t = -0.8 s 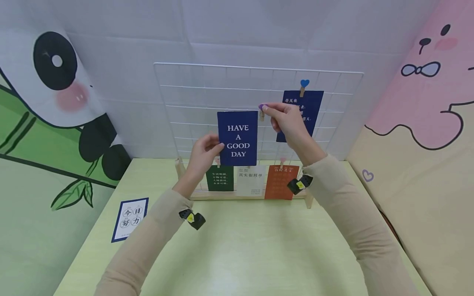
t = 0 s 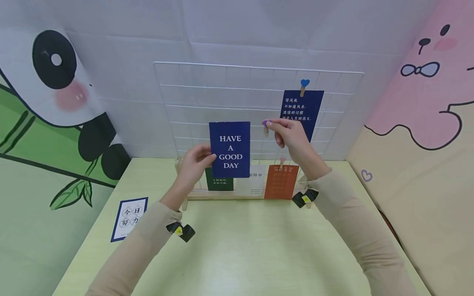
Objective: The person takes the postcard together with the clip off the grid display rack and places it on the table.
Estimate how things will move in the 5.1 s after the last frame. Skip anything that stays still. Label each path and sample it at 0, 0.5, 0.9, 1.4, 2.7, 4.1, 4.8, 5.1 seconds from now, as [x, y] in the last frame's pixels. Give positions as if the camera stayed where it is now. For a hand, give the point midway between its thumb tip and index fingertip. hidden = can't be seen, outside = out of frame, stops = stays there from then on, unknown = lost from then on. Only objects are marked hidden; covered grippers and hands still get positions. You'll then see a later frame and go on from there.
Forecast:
navy "HAVE A GOOD DAY" postcard: [230, 150] [223, 157] [218, 162] [216, 169] [204, 193] [166, 211] [161, 218] [163, 218]
purple heart wooden clip: [266, 127] [272, 137] [277, 144] [283, 157] [300, 177] [330, 196] [342, 205] [347, 211]
left hand: [209, 152] [202, 160] [198, 164] [196, 172] [185, 193] [148, 210] [143, 219] [144, 219]
right hand: [259, 123] [266, 134] [270, 141] [275, 152] [292, 174] [322, 192] [334, 201] [339, 207]

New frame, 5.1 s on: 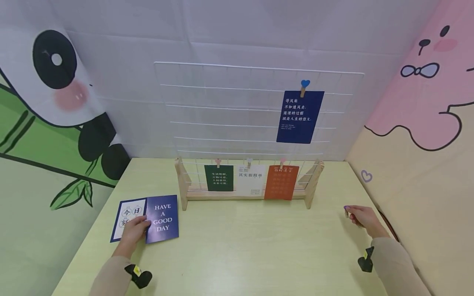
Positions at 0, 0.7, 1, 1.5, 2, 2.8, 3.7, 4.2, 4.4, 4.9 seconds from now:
purple heart wooden clip: [347, 211] [350, 221] stops
left hand: [143, 219] [144, 218] [145, 217] [144, 216] [143, 206] [153, 189] [160, 182] [169, 179] [173, 177] [181, 176]
right hand: [339, 208] [343, 222] [343, 223] [344, 223] [347, 218] [341, 200] [332, 188] [324, 183] [322, 181] [316, 174]

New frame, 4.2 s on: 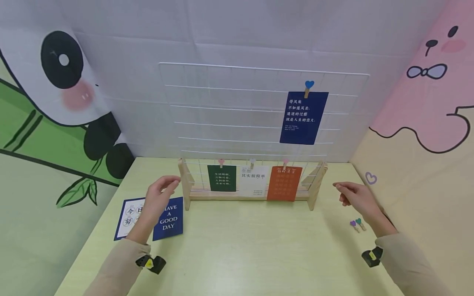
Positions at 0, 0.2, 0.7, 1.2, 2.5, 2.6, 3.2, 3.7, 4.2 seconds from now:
left hand: [172, 178] [176, 177] [184, 175] [194, 173] [224, 161] [227, 160] [240, 155] [249, 151] [256, 145]
right hand: [328, 185] [325, 182] [320, 175] [313, 172] [310, 144] [311, 141] [310, 129] [309, 123] [310, 114]

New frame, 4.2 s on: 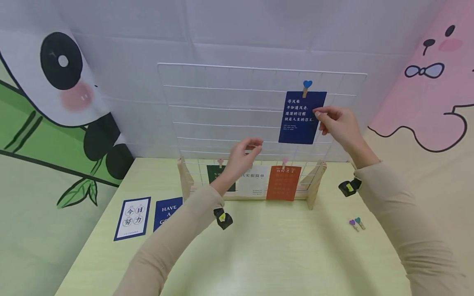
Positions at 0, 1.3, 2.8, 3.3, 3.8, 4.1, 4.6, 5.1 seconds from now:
navy postcard with Chinese text: [302, 118] [302, 118] [302, 119] [301, 120] [299, 122] [294, 123] [283, 127] [278, 131]
blue heart wooden clip: [306, 88] [306, 88] [305, 88] [306, 87] [308, 82] [308, 86] [306, 95] [308, 103]
left hand: [255, 145] [270, 136] [275, 140] [274, 142] [272, 143] [268, 144] [257, 149] [251, 152]
right hand: [309, 113] [306, 85] [299, 85] [299, 83] [301, 80] [300, 83] [298, 93] [301, 101]

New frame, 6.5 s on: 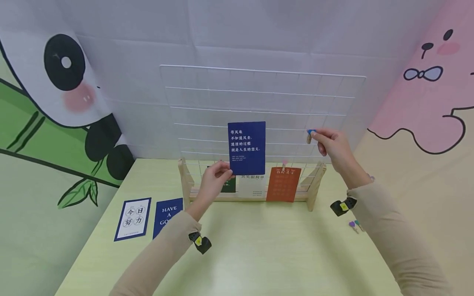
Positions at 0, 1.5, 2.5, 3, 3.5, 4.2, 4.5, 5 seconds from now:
navy postcard with Chinese text: [247, 148] [217, 179] [205, 204] [202, 210] [200, 217] [202, 222] stops
blue heart wooden clip: [310, 136] [329, 168] [339, 187] [342, 197] [341, 209] [343, 223] [344, 226] [344, 227]
left hand: [226, 169] [197, 200] [185, 222] [183, 228] [181, 234] stops
right hand: [303, 134] [321, 166] [330, 185] [335, 194] [333, 206] [334, 221] [335, 224] [336, 227]

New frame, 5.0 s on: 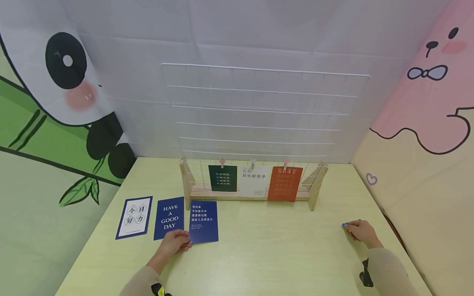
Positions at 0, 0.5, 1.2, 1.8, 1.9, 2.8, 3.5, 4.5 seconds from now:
left hand: [184, 236] [180, 233] [178, 219] [182, 210] [183, 209] [191, 207] [200, 207] [204, 194]
right hand: [337, 227] [339, 227] [336, 216] [324, 204] [322, 203] [299, 199] [279, 203] [258, 194]

